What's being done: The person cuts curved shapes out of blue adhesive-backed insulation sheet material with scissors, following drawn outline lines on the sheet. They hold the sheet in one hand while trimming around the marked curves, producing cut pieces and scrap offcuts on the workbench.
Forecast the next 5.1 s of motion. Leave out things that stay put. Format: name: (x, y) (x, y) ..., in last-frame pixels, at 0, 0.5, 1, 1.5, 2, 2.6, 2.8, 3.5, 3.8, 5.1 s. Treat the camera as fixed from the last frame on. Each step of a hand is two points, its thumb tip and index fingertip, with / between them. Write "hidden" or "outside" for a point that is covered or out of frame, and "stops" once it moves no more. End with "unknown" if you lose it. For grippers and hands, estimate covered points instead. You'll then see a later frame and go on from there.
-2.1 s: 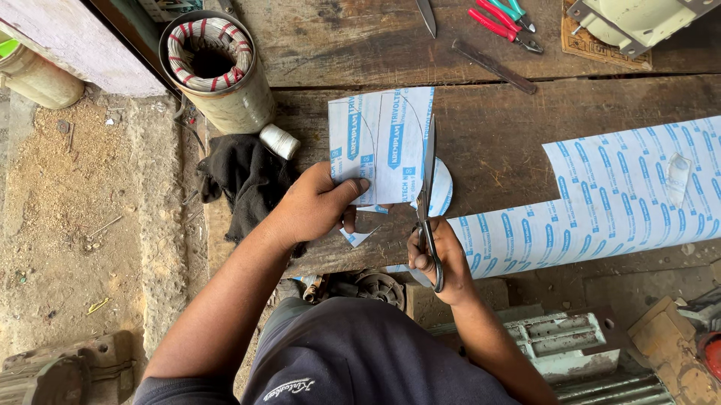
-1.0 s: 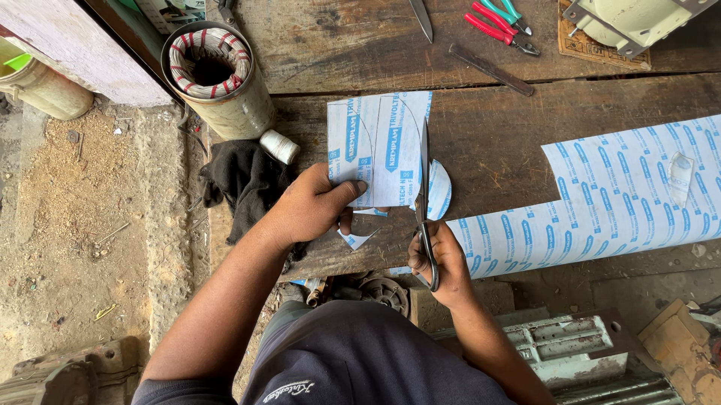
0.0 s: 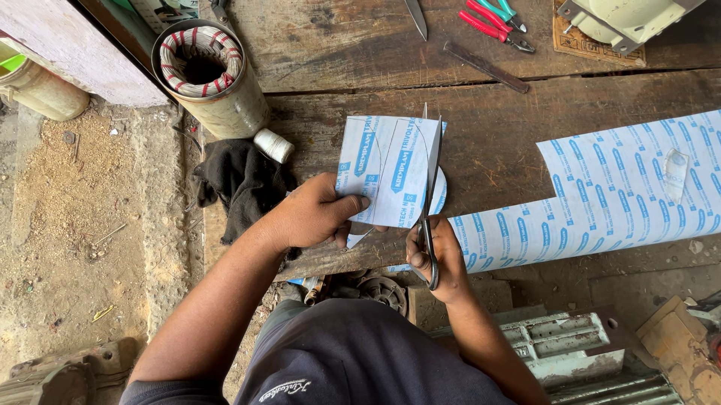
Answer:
large black-handled scissors: (426, 209) (425, 209) (426, 210) (426, 209) (424, 212) (425, 214) (424, 216) (418, 224) stops
small blue-printed insulation sheet piece: (389, 170) (385, 170) (389, 184) (387, 185) (382, 191) (381, 201) (381, 204) (370, 212) (368, 212) (360, 198)
left hand: (364, 203)/(365, 213) (357, 202)/(361, 215) (357, 213)/(363, 224) (356, 214)/(359, 226) (353, 218)/(353, 231) (350, 222)/(342, 238) (349, 224)/(338, 239) (339, 231)/(335, 244) (337, 233)/(332, 243) (325, 205)/(322, 212)
right hand: (414, 257)/(418, 228) (410, 259)/(418, 234) (418, 268)/(421, 231) (412, 260)/(419, 234) (411, 263)/(419, 235) (415, 271)/(421, 238) (416, 275)/(421, 239) (415, 285)/(413, 243) stops

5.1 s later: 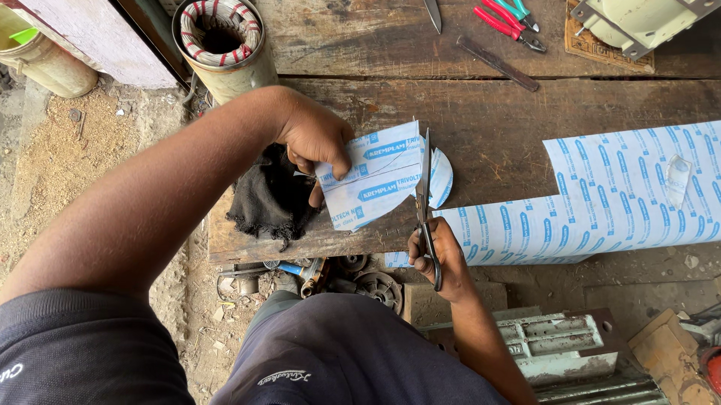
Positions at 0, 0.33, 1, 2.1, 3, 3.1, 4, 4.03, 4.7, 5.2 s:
large black-handled scissors: (424, 206) (427, 204) (428, 199) (430, 197) (420, 201) (414, 202) (340, 230) (338, 230) (326, 236) (320, 237)
small blue-printed insulation sheet piece: (370, 174) (375, 169) (376, 162) (380, 161) (372, 150) (367, 137) (309, 126) (308, 127) (299, 133) (292, 136)
left hand: (336, 179)/(332, 187) (341, 168)/(342, 169) (345, 160)/(341, 165) (349, 162)/(348, 165) (371, 172)/(378, 174) (368, 168)/(372, 164) (305, 164)/(311, 156) (304, 164)/(310, 157) (292, 173)/(300, 166) (283, 175)/(294, 166)
right hand: (416, 262)/(419, 231) (421, 260)/(420, 227) (420, 254)/(422, 221) (418, 248)/(425, 225) (423, 251)/(413, 231) (418, 255)/(405, 232) (320, 289)/(335, 249) (318, 290)/(334, 249) (301, 299)/(323, 247) (292, 296)/(316, 256)

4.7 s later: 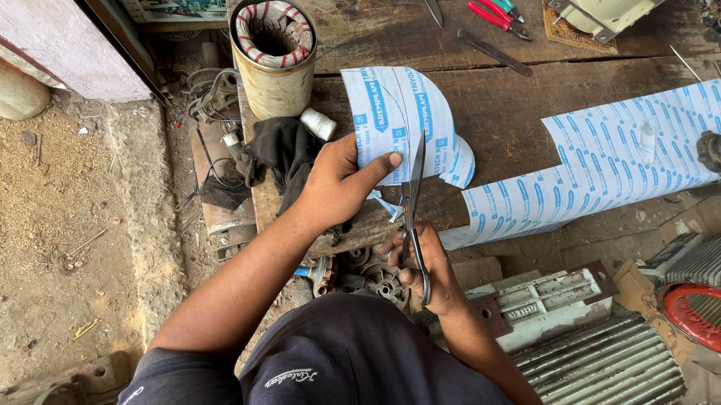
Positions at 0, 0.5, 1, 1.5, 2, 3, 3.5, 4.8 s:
large black-handled scissors: (410, 218) (406, 220) (408, 222) (406, 222) (408, 222) (423, 210) (421, 205) (432, 197)
small blue-printed insulation sheet piece: (397, 124) (393, 127) (397, 129) (396, 131) (399, 134) (418, 121) (419, 117) (422, 153)
left hand: (395, 160)/(394, 154) (390, 163)/(391, 155) (392, 166)/(393, 161) (391, 169)/(392, 165) (394, 171)/(394, 171) (413, 160)/(412, 158) (408, 147)/(411, 94) (416, 183)/(429, 131)
right hand: (404, 277)/(401, 231) (397, 275)/(397, 240) (393, 277)/(401, 247) (390, 275)/(399, 251) (387, 275)/(403, 255) (401, 262)/(416, 246) (403, 257)/(419, 240) (412, 242)/(419, 226)

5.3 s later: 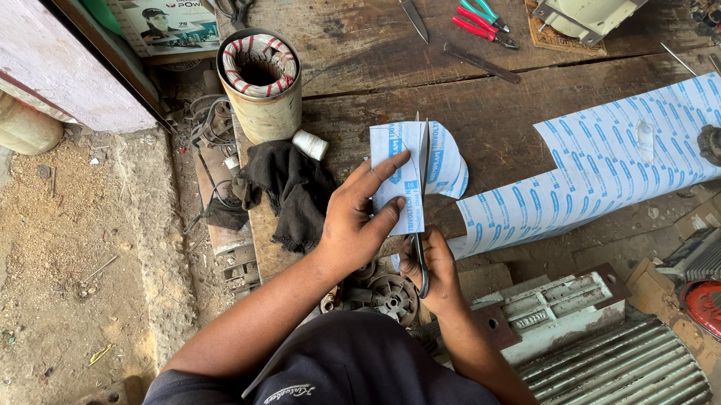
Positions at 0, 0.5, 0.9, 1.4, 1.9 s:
large black-handled scissors: (420, 211) (429, 212) (444, 202) (459, 188) (477, 168)
small blue-printed insulation sheet piece: (400, 175) (410, 177) (437, 167) (446, 177) (442, 169)
left hand: (398, 204)/(406, 153) (413, 204)/(421, 154) (439, 194)/(448, 147) (452, 184)/(453, 158) (448, 175)/(431, 135)
right hand: (403, 263)/(408, 240) (406, 258)/(418, 240) (425, 249)/(435, 235) (453, 203)/(447, 211) (468, 182)/(467, 190)

